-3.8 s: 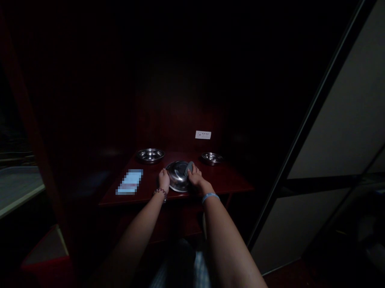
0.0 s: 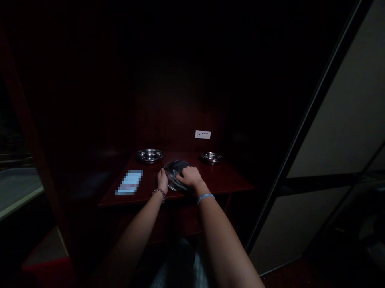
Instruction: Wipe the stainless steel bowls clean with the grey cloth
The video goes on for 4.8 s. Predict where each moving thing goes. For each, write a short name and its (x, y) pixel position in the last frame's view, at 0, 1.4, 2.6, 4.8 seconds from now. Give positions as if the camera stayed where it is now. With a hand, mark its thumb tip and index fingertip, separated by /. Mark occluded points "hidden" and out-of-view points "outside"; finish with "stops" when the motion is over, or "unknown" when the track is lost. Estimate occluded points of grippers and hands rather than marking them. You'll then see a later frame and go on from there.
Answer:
grey cloth: (181, 176) hidden (174, 173) (187, 173)

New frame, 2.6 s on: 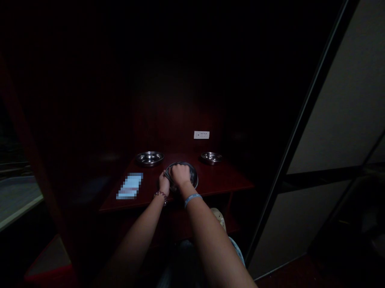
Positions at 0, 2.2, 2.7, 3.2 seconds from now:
grey cloth: (174, 174) (187, 174) (180, 171) (190, 172)
right hand: (173, 168)/(175, 172) (185, 168)/(188, 173) (176, 168)/(179, 172) (191, 166)/(192, 171)

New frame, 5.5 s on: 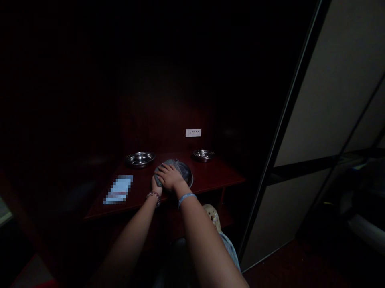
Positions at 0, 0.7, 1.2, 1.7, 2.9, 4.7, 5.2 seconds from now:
large stainless steel bowl: (176, 175) (175, 178) (174, 178) (172, 178) (186, 159) (176, 170) (174, 169)
grey cloth: (167, 170) (182, 170) (182, 171) (172, 174) hidden (192, 171) hidden
left hand: (163, 173)/(162, 174) (159, 172)/(163, 177) (158, 172)/(161, 176) (155, 168)/(159, 173) (174, 166)/(176, 168) (160, 169)/(164, 169) unknown
right hand: (157, 178)/(154, 174) (180, 165)/(181, 161) (172, 170)/(175, 164) (169, 187)/(160, 178) (197, 157)/(191, 155) (191, 162)/(185, 165) unknown

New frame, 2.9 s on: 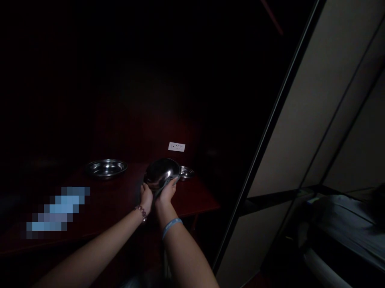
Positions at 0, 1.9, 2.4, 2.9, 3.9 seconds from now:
large stainless steel bowl: (162, 175) (148, 186) (146, 185) (144, 183) (152, 184)
left hand: (146, 182)/(149, 184) (129, 182)/(134, 184) unknown
right hand: (174, 174)/(168, 171) (167, 178)/(160, 181) unknown

